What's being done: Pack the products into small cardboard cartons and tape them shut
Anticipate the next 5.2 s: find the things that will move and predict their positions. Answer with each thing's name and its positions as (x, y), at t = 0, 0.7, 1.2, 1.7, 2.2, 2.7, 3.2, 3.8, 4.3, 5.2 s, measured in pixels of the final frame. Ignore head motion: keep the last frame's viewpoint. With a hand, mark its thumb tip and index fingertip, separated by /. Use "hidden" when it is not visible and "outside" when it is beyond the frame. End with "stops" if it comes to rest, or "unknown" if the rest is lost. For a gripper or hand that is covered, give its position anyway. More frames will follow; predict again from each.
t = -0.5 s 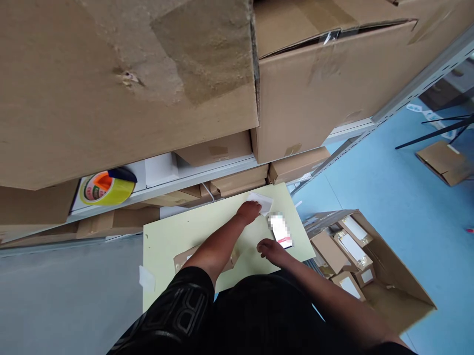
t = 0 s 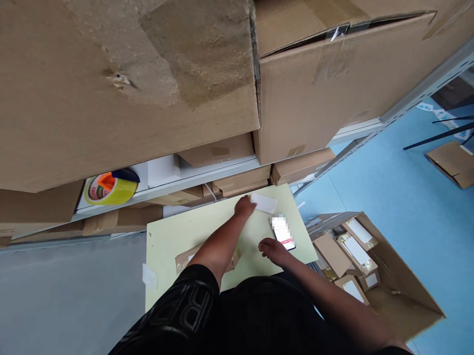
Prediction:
white adhesive label: (264, 203) (271, 203) (285, 206) (275, 212) (256, 223) (181, 290) (166, 313) (186, 295) (190, 293) (182, 295)
left hand: (255, 203)/(249, 201) (268, 205)/(267, 204) (271, 208)/(276, 200) (273, 210)/(275, 203) (238, 233)/(238, 238) (144, 315)/(156, 310) (140, 328)/(148, 325) (154, 318)/(168, 310) (160, 317)/(171, 310) (157, 319)/(167, 313)
right hand: (259, 246)/(259, 249) (274, 218)/(273, 220) (292, 203)/(293, 207) unknown

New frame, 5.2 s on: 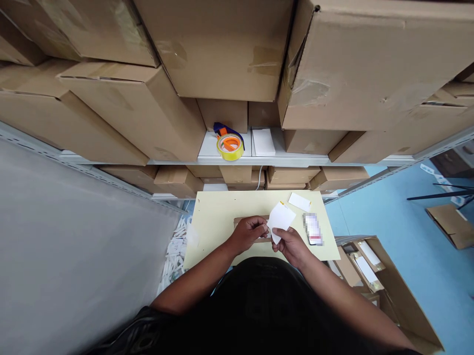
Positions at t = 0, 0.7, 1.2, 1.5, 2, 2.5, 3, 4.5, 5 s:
white adhesive label: (281, 220) (265, 226) (259, 226) (249, 228) (261, 219) (256, 222) (257, 221) (271, 223) (370, 236)
small brown cardboard carton: (257, 233) (257, 233) (257, 233) (257, 233) (257, 233) (257, 233) (257, 233) (267, 223) (370, 236)
label backing paper: hidden hidden (243, 227) (215, 236) (148, 243) (141, 232) hidden hidden hidden
left hand: (269, 227)/(267, 230) (263, 227)/(264, 231) (234, 232)/(235, 235) (196, 239)/(198, 242) (153, 247)/(152, 253) (148, 242)/(142, 244) (192, 225)/(195, 228) (248, 221)/(247, 215) (354, 221)/(348, 213)
right hand: (273, 229)/(271, 229) (264, 228)/(263, 227) (270, 218)/(270, 225) (264, 221)/(264, 227) (267, 221)/(267, 223) (272, 227)/(271, 224) (275, 227)/(274, 223) (290, 226)/(289, 230) (415, 260)/(395, 264)

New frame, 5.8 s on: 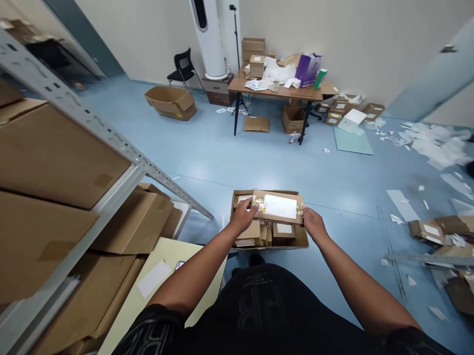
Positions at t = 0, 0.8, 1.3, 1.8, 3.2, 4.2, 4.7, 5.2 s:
white adhesive label: (280, 206) (252, 211) hidden hidden hidden hidden hidden hidden
small brown cardboard carton: (278, 207) (252, 212) hidden hidden hidden hidden hidden hidden
left hand: (257, 203)/(256, 198) (222, 230)/(226, 232) outside/(174, 342) outside unknown
right hand: (304, 207)/(297, 213) (276, 205)/(275, 212) (203, 256)/(211, 256) outside unknown

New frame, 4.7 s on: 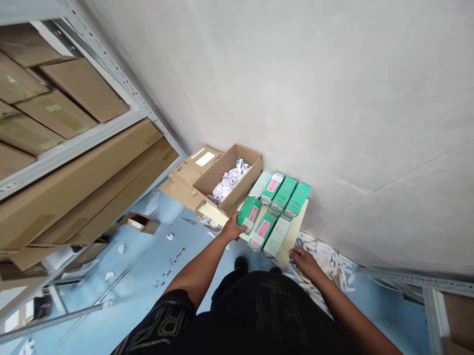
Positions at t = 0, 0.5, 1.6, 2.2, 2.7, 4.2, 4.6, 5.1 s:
green product box: (249, 214) (239, 228) outside outside outside outside outside outside
left hand: (246, 228)/(240, 214) (234, 235)/(242, 221) outside outside outside outside outside unknown
right hand: (290, 252)/(288, 255) (270, 238)/(269, 233) outside outside outside outside outside outside

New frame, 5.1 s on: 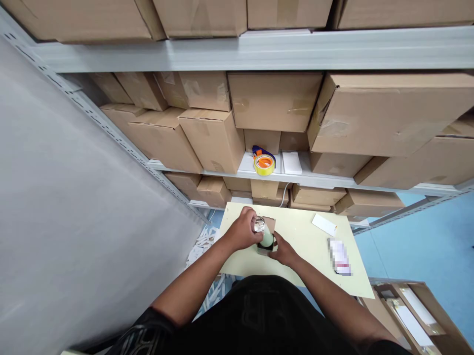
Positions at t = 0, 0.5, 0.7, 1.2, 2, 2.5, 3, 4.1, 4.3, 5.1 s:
green product box: (267, 244) (257, 257) (257, 257) (257, 257) (257, 257) (257, 257) (257, 257) (263, 245) (264, 244) (267, 240)
mint green bottle: (264, 233) (269, 235) (269, 230) (268, 224) (265, 218) (267, 221) (267, 229) (271, 232) (272, 236) (268, 241)
left hand: (260, 234)/(258, 221) (249, 215)/(257, 205) (251, 206)/(255, 196) (267, 217)/(269, 211) (260, 205)/(266, 203) (268, 212)/(268, 205) (273, 231)/(270, 210) (260, 240)/(258, 242) (261, 241)/(259, 243) (262, 245)/(265, 242)
right hand: (269, 255)/(270, 233) (290, 237)/(273, 236) (278, 242)/(270, 234) (269, 241)/(272, 229) (269, 234)/(270, 217) (265, 239)/(274, 218) (273, 217)/(278, 201) (270, 230)/(278, 216) (269, 242)/(273, 225) (275, 255)/(272, 240)

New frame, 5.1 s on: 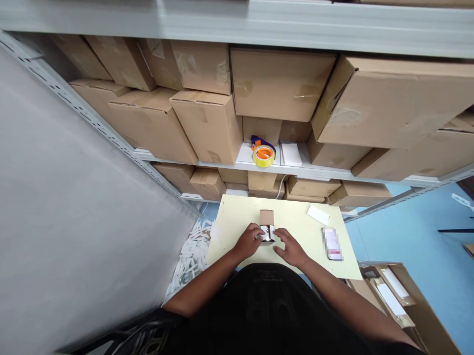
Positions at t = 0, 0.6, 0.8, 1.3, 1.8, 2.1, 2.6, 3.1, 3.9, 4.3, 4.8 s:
green product box: (267, 233) (269, 234) (270, 235) (268, 234) (254, 220) (238, 203) stops
tape dispenser with yellow tape: (263, 153) (263, 153) (263, 153) (263, 153) (263, 153) (263, 153) (263, 153) (262, 154) (290, 234) (293, 235) (294, 236)
left hand: (263, 238)/(265, 235) (265, 241)/(267, 235) (265, 242)/(268, 237) (264, 248)/(267, 236) (249, 233)/(249, 219) (234, 211)/(236, 200) (231, 220)/(230, 215) (221, 248)/(225, 248) (233, 247)/(236, 247) (242, 254)/(245, 252) (236, 255)/(239, 253)
right hand: (275, 247)/(272, 233) (273, 244)/(273, 235) (274, 244)/(275, 235) (274, 242)/(275, 236) (259, 234)/(257, 220) (242, 215)/(242, 203) (250, 215)/(251, 208) (267, 148)/(272, 147) (298, 237)/(298, 237) (297, 238)/(301, 238) (296, 250)/(296, 250)

